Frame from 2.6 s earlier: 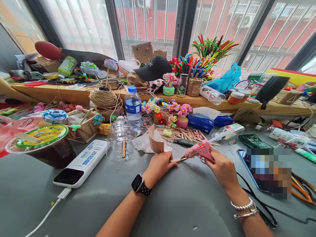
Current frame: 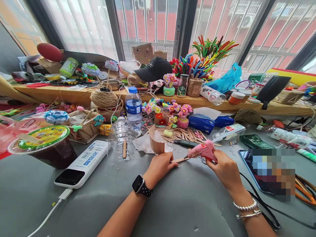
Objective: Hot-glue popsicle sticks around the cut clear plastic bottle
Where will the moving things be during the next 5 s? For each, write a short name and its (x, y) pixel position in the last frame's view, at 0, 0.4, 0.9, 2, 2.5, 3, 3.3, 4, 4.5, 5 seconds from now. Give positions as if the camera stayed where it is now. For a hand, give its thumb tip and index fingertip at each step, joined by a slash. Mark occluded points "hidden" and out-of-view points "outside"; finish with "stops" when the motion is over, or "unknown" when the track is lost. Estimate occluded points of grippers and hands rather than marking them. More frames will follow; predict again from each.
pink hot glue gun: (205, 150) (205, 150) (206, 149) (208, 149) (209, 149) (209, 149) (210, 149) (210, 149) (212, 148) (222, 143)
wooden popsicle stick: (181, 160) (181, 160) (181, 159) (181, 159) (181, 159) (181, 159) (181, 159) (181, 159) (181, 158) (182, 151)
left hand: (178, 164)/(172, 162) (178, 164)/(172, 162) (178, 164)/(172, 162) (178, 165)/(172, 162) (179, 165)/(172, 162) (178, 164)/(172, 162) (178, 164)/(172, 162) (178, 165)/(172, 162) (178, 162)/(172, 161) (177, 157)/(171, 158)
right hand: (208, 156)/(209, 152) (209, 155)/(210, 151) (210, 155)/(212, 154) (213, 155)/(213, 150) (213, 155)/(213, 150) (214, 155)/(214, 150) (214, 155)/(215, 150) (215, 155)/(216, 149) (217, 154)/(218, 148) (222, 151)/(225, 150)

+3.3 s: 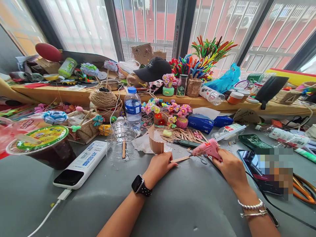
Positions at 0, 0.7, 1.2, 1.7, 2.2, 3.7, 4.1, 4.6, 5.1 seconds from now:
pink hot glue gun: (209, 149) (209, 148) (211, 147) (221, 143) (219, 144) (218, 144) (222, 144) (228, 142) (234, 142)
wooden popsicle stick: (180, 159) (180, 159) (180, 158) (182, 151) (182, 149) (181, 143) (179, 141) (184, 156) (183, 161)
left hand: (178, 164)/(171, 162) (178, 165)/(171, 162) (177, 162)/(171, 162) (176, 157)/(170, 158) (176, 156)/(170, 158) (175, 151)/(170, 154) (172, 149)/(167, 152) (180, 160)/(173, 162) (179, 164)/(173, 163)
right hand: (213, 155)/(214, 150) (214, 155)/(215, 149) (216, 154)/(217, 148) (221, 151)/(224, 150) (218, 151)/(223, 151) (215, 152)/(222, 151) (218, 152)/(226, 157) (221, 149)/(231, 158) (223, 148)/(233, 157)

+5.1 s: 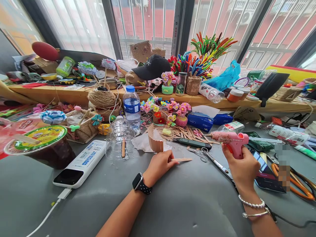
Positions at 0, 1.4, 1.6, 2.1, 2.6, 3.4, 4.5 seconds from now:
pink hot glue gun: (234, 140) (216, 142) (214, 143) (213, 143) (214, 143) stops
left hand: (178, 163)/(173, 161) (180, 158)/(177, 155) (185, 158)/(182, 151) (182, 154)/(181, 156) (176, 148)/(177, 149) (167, 143)/(166, 145) (167, 143)/(167, 142)
right hand: (223, 146)/(232, 155) (210, 151)/(222, 158) stops

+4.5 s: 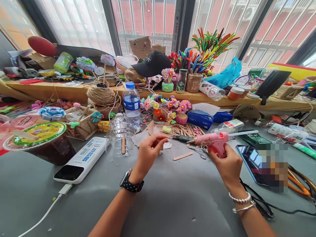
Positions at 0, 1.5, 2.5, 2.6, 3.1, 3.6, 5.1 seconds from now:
left hand: (167, 140)/(167, 139) (150, 132)/(157, 137) (181, 154)/(178, 150) (180, 153)/(180, 151) (176, 146)/(176, 153) (176, 148)/(178, 147) (162, 161)/(162, 162)

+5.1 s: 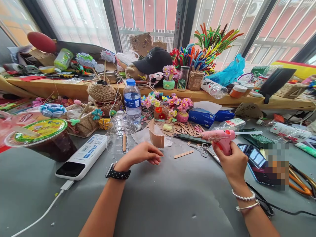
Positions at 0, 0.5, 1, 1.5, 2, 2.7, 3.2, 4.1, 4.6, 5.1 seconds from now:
pink hot glue gun: (221, 138) (219, 138) (217, 138) (216, 138) (215, 138) (199, 145) stops
left hand: (163, 159)/(163, 160) (152, 151)/(151, 154) (153, 147)/(147, 155) (152, 151)/(151, 156) (154, 148)/(148, 155) (170, 160)/(163, 164) stops
right hand: (213, 144)/(223, 152) (212, 145)/(222, 152) (210, 145)/(221, 152) (209, 146)/(221, 153) (209, 145)/(220, 153) (201, 151)/(205, 148) (202, 151)/(204, 147) (202, 152)/(202, 147) (202, 152)/(201, 144) (203, 152)/(203, 147)

